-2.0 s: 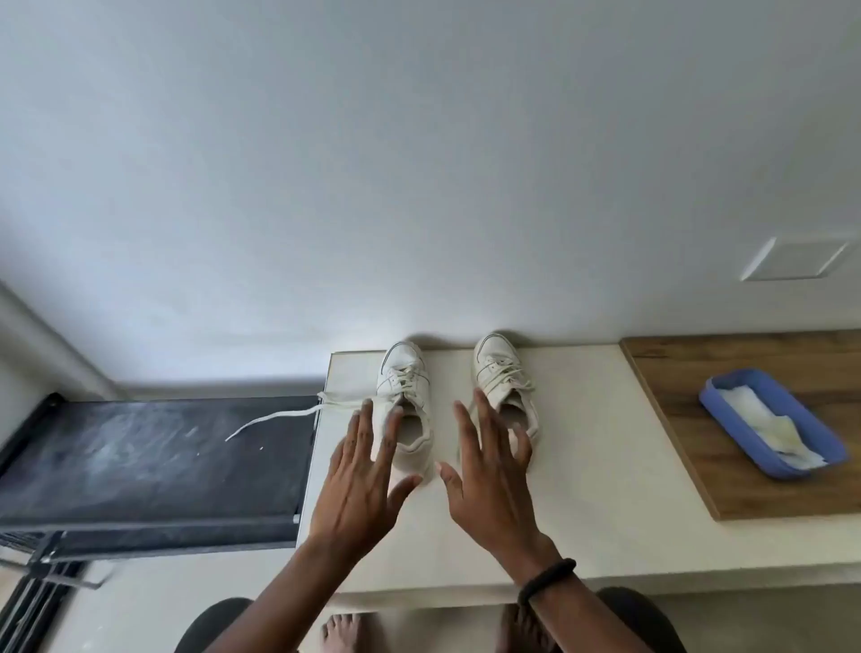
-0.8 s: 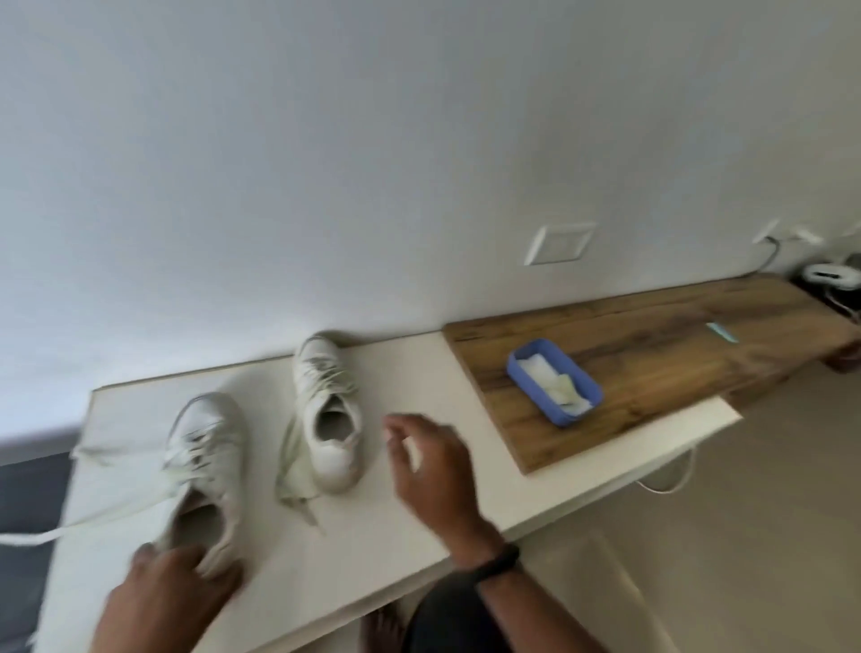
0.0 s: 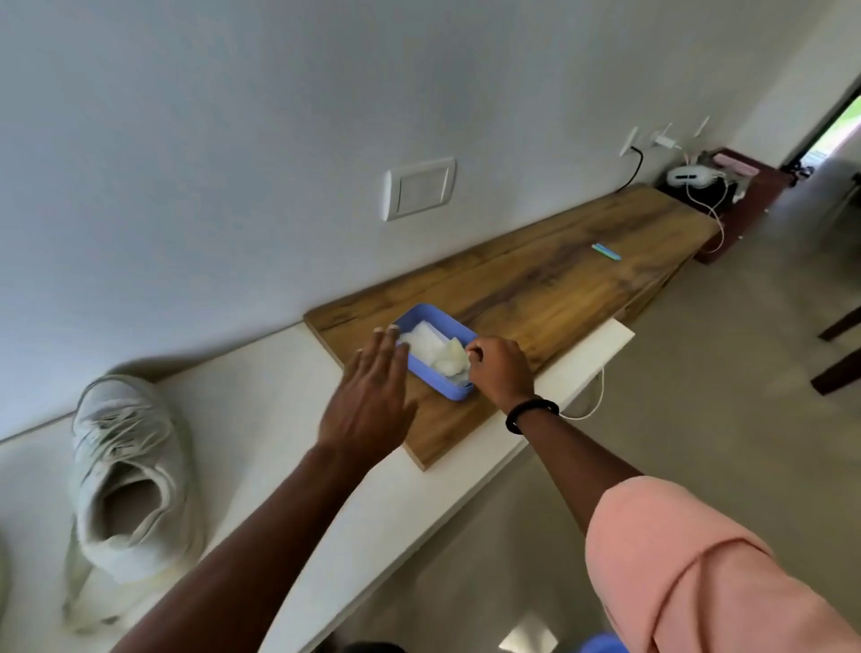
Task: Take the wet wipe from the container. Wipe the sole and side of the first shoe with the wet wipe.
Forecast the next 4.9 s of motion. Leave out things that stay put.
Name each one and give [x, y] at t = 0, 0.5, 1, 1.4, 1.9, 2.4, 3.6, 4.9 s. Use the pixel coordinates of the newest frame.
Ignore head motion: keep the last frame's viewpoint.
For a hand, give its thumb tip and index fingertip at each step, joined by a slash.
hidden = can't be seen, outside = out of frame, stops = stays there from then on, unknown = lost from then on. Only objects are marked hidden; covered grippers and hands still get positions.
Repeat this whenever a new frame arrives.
white wet wipe: [452, 357] [444, 350] [453, 353] [447, 364] [415, 355] [175, 462] outside outside
blue plastic container: [436, 351] [429, 343] [433, 354] [432, 378] [428, 384] stops
left hand: [417, 394]/[401, 335] [428, 377]/[433, 367] [428, 382]/[437, 373] [409, 405]/[426, 392] [380, 332]/[386, 341] [146, 447]/[180, 442] outside outside
right hand: [479, 358]/[474, 364] [456, 363]/[461, 368] [470, 338]/[468, 345] [465, 357]/[450, 341] [433, 334]/[421, 325] [194, 435]/[156, 419] outside outside

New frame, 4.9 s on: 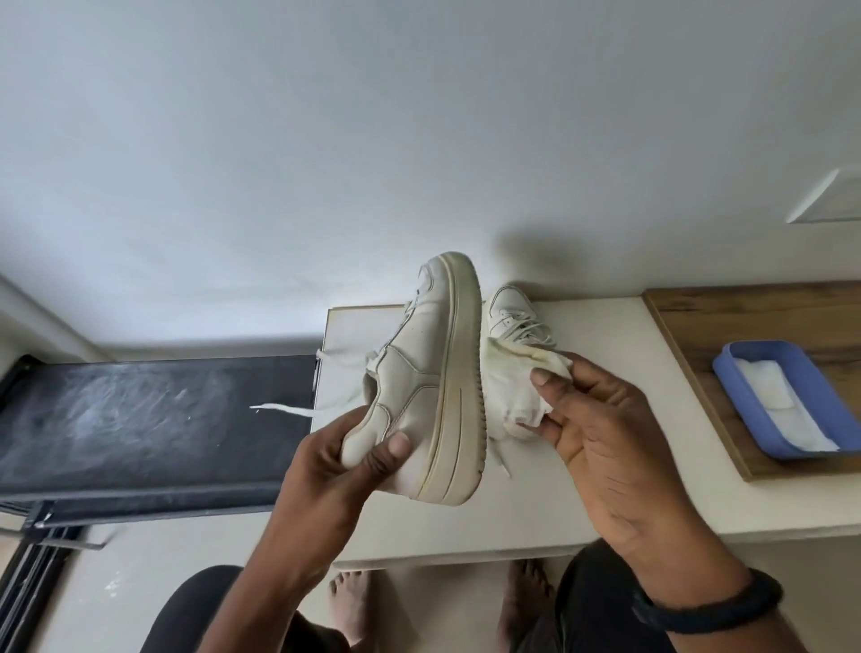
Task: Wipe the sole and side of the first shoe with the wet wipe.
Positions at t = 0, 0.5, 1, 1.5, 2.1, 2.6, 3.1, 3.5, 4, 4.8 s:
white sneaker: [424, 384] [475, 445] [474, 535] [480, 569] [494, 589] [510, 604] [483, 608] [480, 597] outside outside
white wet wipe: [522, 384] [561, 569] outside hidden outside outside outside outside outside [545, 641]
left hand: [410, 434]/[417, 436] outside unknown
right hand: [534, 374]/[520, 342] [620, 604]/[552, 501] outside unknown

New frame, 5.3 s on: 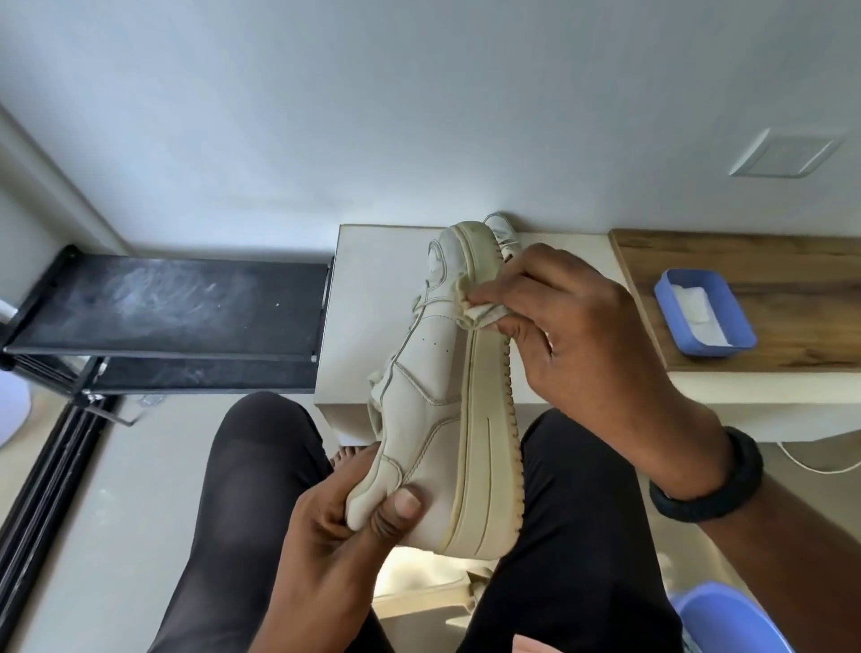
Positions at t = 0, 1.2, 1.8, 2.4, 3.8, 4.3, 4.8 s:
white sneaker: [447, 393] [473, 445] [416, 388] [444, 410] [448, 354] [420, 385] [408, 421]
white wet wipe: [478, 306] [489, 388] [436, 422] [470, 344] [496, 312] [450, 276] [413, 379]
left hand: [416, 485]/[428, 477] [481, 458]/[450, 466] [412, 402]/[420, 421] [424, 415]/[431, 393] [479, 418]/[432, 430] [396, 330]/[376, 346] [367, 295]/[385, 320]
right hand: [496, 315]/[479, 290] [505, 386]/[478, 384] [465, 417]/[448, 409] [511, 328]/[475, 339] [510, 321]/[502, 303] [477, 272]/[456, 272] [432, 364]/[432, 365]

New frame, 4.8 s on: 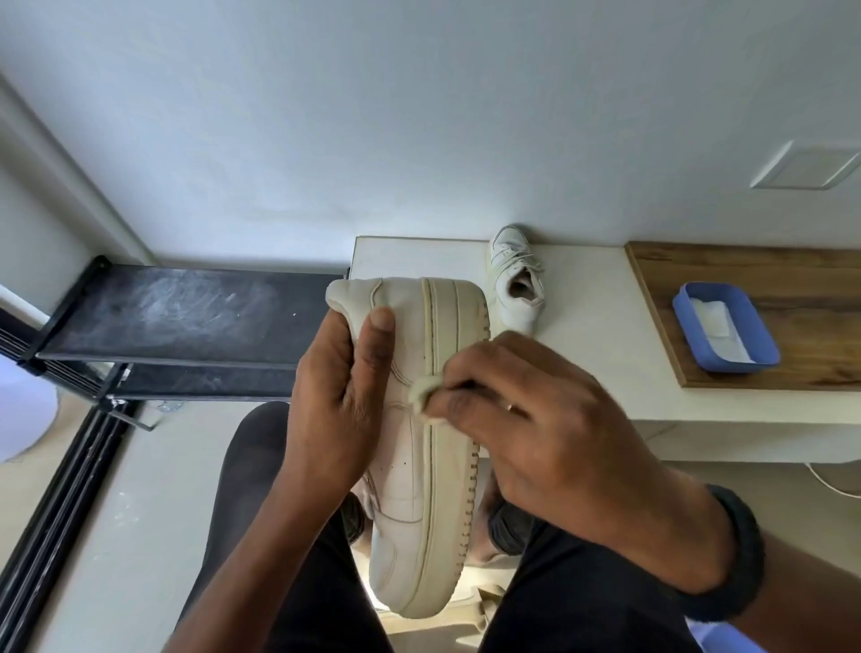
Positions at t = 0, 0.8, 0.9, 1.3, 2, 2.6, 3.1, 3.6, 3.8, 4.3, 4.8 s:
white sneaker: [420, 438] [425, 436] [425, 443] [430, 441] [420, 450] [427, 456] [415, 450] [413, 448] [422, 455] [438, 449] [448, 409]
white wet wipe: [425, 396] [437, 423] [436, 439] [445, 365] [433, 385] [436, 398] [435, 478] [425, 495] [461, 429] [473, 425] [484, 387]
left hand: [382, 312]/[399, 336] [388, 283]/[389, 335] [389, 290]/[388, 340] [394, 284]/[394, 331] [377, 281]/[379, 334] [384, 291]/[389, 335] [361, 293]/[377, 332] [360, 298]/[378, 335] [367, 302]/[385, 336] [369, 296]/[393, 333] [456, 320]/[436, 311]
right hand: [445, 382]/[444, 382] [454, 422]/[445, 416] [454, 435]/[445, 434] [475, 356]/[455, 356] [454, 371]/[438, 378] [459, 395]/[440, 396] [458, 490]/[444, 480] [449, 499]/[430, 491] [484, 435]/[458, 423] [475, 437]/[466, 418] [491, 393]/[477, 375]

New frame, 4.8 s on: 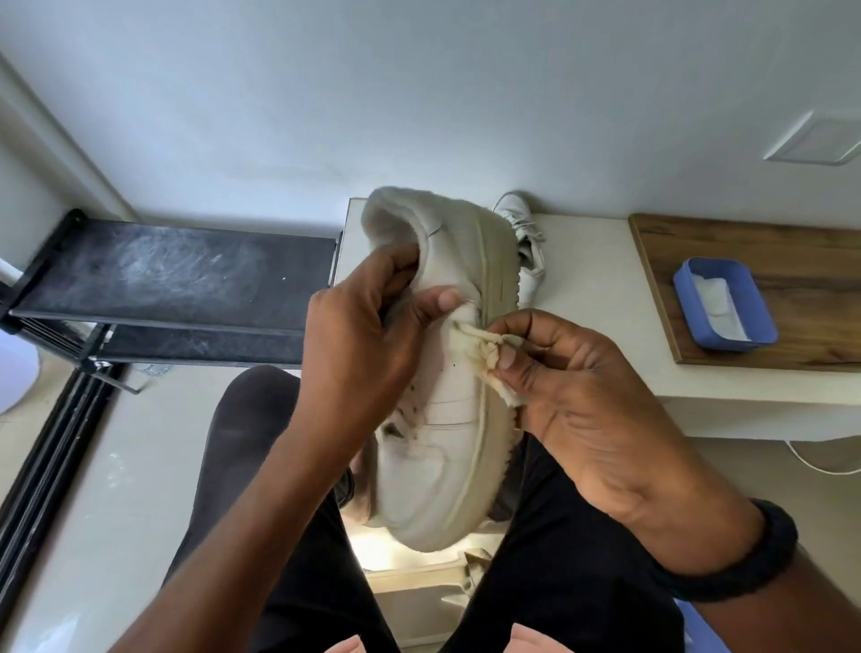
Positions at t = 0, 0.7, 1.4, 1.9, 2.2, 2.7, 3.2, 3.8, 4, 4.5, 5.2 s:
white sneaker: [444, 377] [448, 401] [438, 401] [446, 398] [439, 396] [457, 398] [445, 391] [439, 391] [438, 385] [426, 349] [453, 337]
white wet wipe: [484, 354] [539, 304] [469, 336] [464, 329] [452, 354] [462, 320] [471, 357] [466, 360] [471, 356] [466, 346] [510, 244]
left hand: [456, 282]/[434, 272] [462, 280]/[439, 286] [413, 257]/[415, 288] [417, 262]/[421, 282] [402, 263]/[406, 287] [395, 293]/[414, 327] [381, 318]/[400, 340] [382, 313]/[401, 330] [383, 315]/[401, 334] [375, 319]/[394, 336] [418, 338]/[426, 344]
right hand: [491, 361]/[477, 341] [545, 310]/[517, 297] [480, 337]/[464, 331] [476, 333]/[462, 326] [474, 351]/[454, 357] [483, 323]/[463, 314] [495, 353]/[469, 359] [497, 339]/[464, 356] [503, 331]/[471, 352] [506, 336]/[473, 337] [539, 242]/[512, 241]

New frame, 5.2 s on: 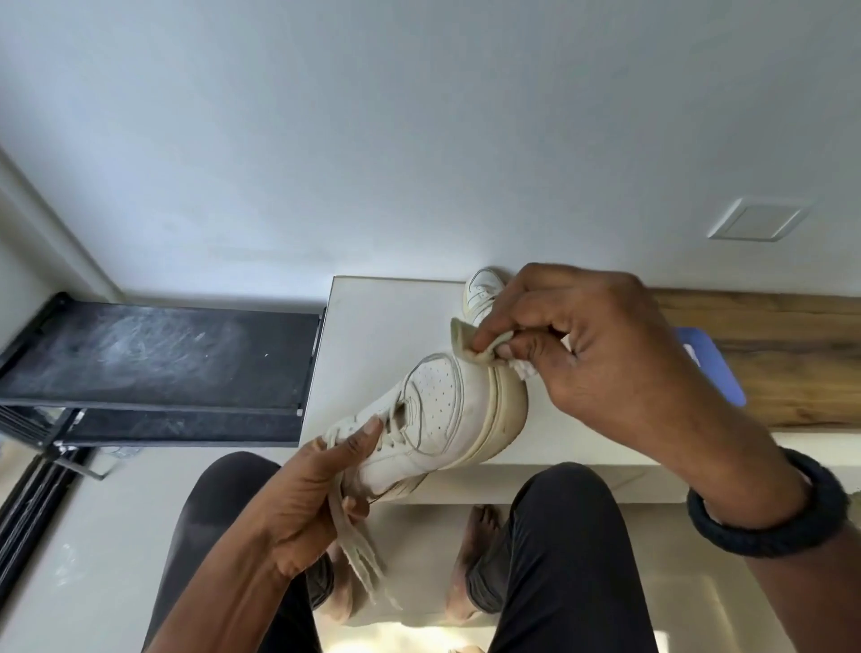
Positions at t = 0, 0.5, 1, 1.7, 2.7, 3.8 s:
white sneaker: [428, 424] [404, 416] [416, 437] [443, 429] [429, 423] [413, 427]
white wet wipe: [474, 343] [462, 384] [458, 376] [462, 327] [445, 300] [434, 341]
left hand: [393, 427]/[402, 430] [373, 424]/[380, 422] [375, 442]/[378, 416] [404, 434]/[427, 435] [397, 431]/[429, 419] [384, 418]/[421, 412]
right hand: [501, 340]/[474, 342] [495, 377]/[454, 386] [478, 365]/[450, 372] [509, 328]/[476, 324] [480, 288]/[460, 296] [471, 345]/[440, 341]

